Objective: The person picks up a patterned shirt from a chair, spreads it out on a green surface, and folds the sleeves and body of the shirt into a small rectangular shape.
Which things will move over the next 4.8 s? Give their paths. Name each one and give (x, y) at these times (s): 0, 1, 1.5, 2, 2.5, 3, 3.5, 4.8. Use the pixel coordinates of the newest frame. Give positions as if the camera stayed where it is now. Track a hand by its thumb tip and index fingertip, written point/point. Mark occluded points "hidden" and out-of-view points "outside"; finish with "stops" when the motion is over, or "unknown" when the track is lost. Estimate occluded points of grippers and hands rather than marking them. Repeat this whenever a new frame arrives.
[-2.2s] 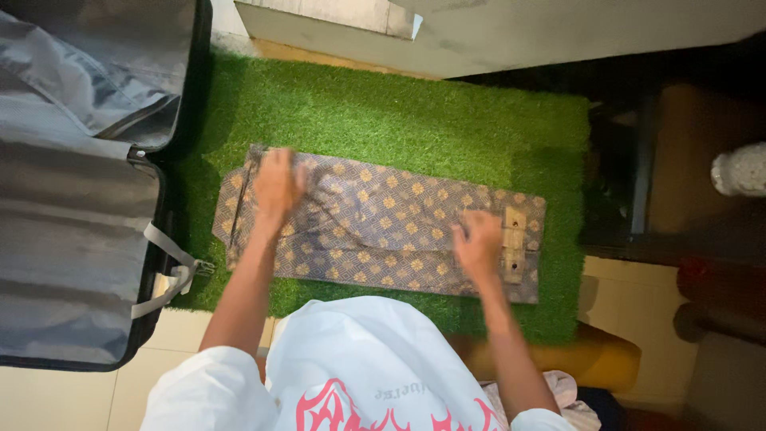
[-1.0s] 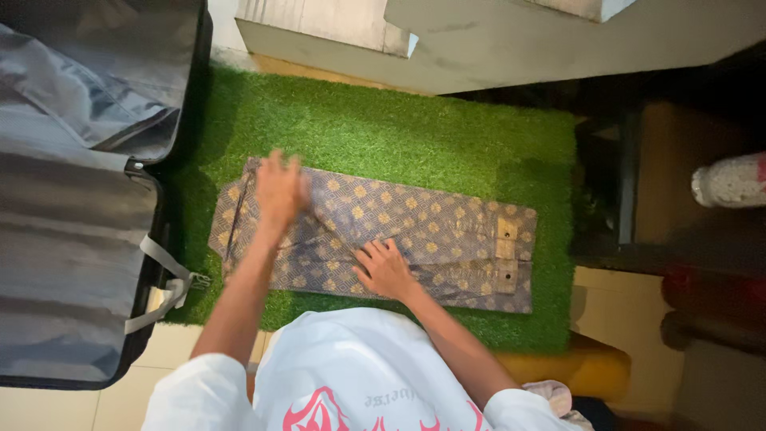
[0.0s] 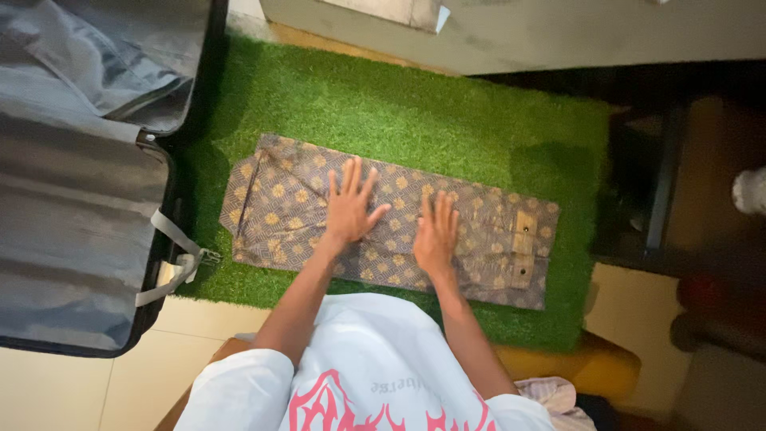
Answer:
brown and gold patterned shirt: (390, 224) (393, 230) (391, 231) (392, 232) (394, 231) (476, 241) (421, 231) (391, 216)
left hand: (382, 204)/(363, 168) (376, 237)/(368, 204) (374, 238)/(367, 206) (374, 238)/(367, 206) (371, 239)/(364, 207) (427, 242)/(421, 209) (435, 218)/(436, 211) (335, 203)/(333, 197)
right hand: (424, 219)/(432, 197) (522, 248)/(566, 254) (519, 250)/(535, 250) (518, 251)/(543, 245) (528, 250)/(541, 239) (623, 256)/(637, 244) (472, 223)/(489, 194) (411, 195)/(413, 169)

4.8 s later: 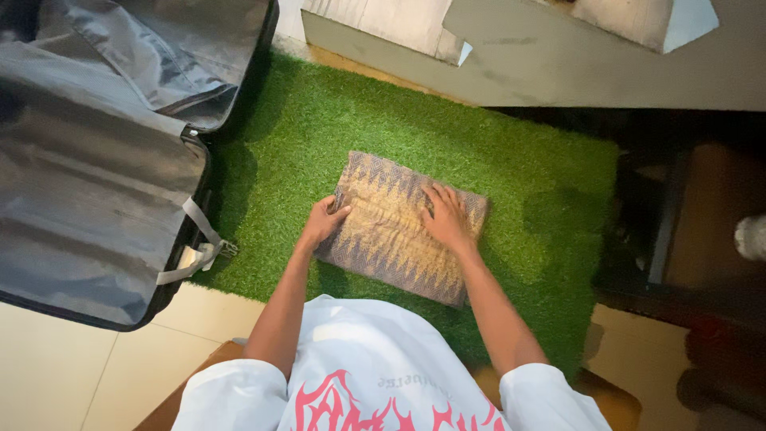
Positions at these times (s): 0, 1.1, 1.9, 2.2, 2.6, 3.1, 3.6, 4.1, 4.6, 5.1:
left hand: (350, 210)/(348, 205) (336, 203)/(327, 195) (364, 224)/(360, 201) (362, 219)/(348, 200) (352, 210)/(345, 201) (346, 201)/(346, 191) (378, 229)/(377, 200) (409, 216)/(413, 190) (397, 230)/(397, 201) (326, 247)/(321, 243)
right hand: (422, 209)/(426, 186) (416, 196)/(419, 178) (432, 248)/(451, 228) (428, 253)/(443, 234) (427, 254)/(442, 234) (400, 240)/(406, 222) (434, 227)/(450, 203) (410, 245)/(424, 221) (432, 254)/(461, 239) (430, 240)/(447, 222)

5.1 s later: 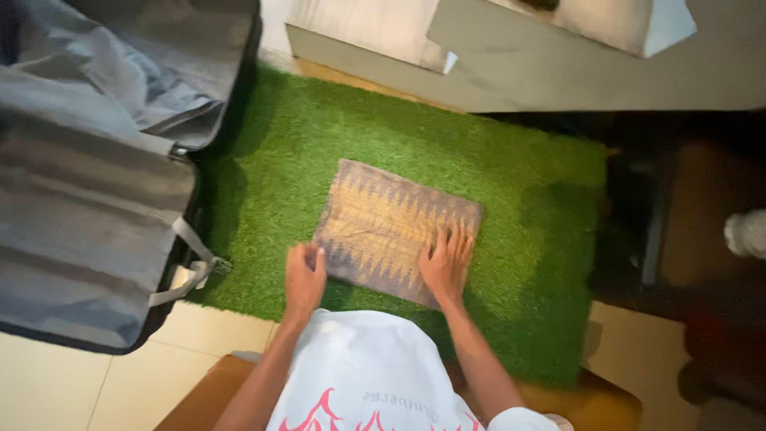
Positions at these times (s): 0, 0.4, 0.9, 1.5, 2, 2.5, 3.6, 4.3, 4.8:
brown and gold patterned shirt: (396, 235) (401, 236) (398, 234) (433, 108) (417, 196) (409, 220) stops
left hand: (322, 254)/(316, 250) (342, 272)/(351, 278) (345, 256)/(352, 258) (376, 96)/(375, 91) (350, 227)/(361, 222) (359, 227)/(349, 237) (411, 238)/(401, 227) (396, 251)/(406, 226) (394, 239)/(399, 216)
right hand: (427, 242)/(444, 223) (395, 194)/(398, 169) (387, 190)/(390, 179) (495, 100)/(517, 91) (478, 235)/(451, 223) (447, 257)/(446, 262) (449, 251)/(463, 240) (410, 252)/(417, 227) (397, 251)/(413, 223)

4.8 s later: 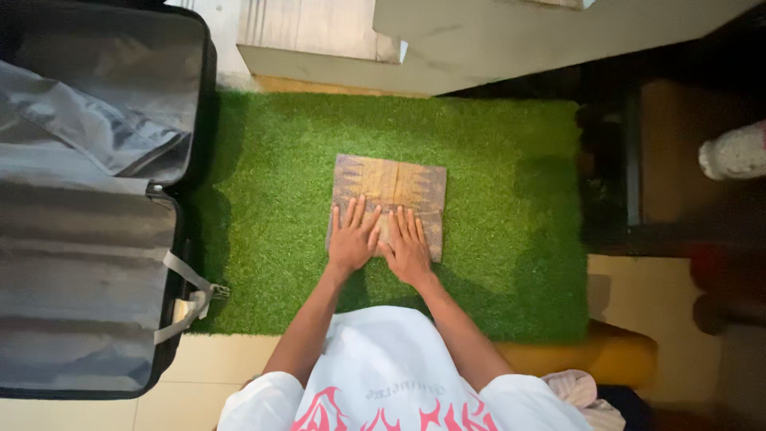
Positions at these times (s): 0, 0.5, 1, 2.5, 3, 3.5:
left hand: (377, 232)/(377, 209) (378, 237)/(370, 208) (362, 253)/(377, 227) (337, 195)/(322, 187) (388, 208)/(386, 183) (383, 208)/(381, 181)
right hand: (381, 243)/(392, 214) (387, 267)/(406, 218) (417, 259)/(404, 220) (424, 205)/(430, 212) (392, 210)/(397, 190) (392, 213)/(401, 191)

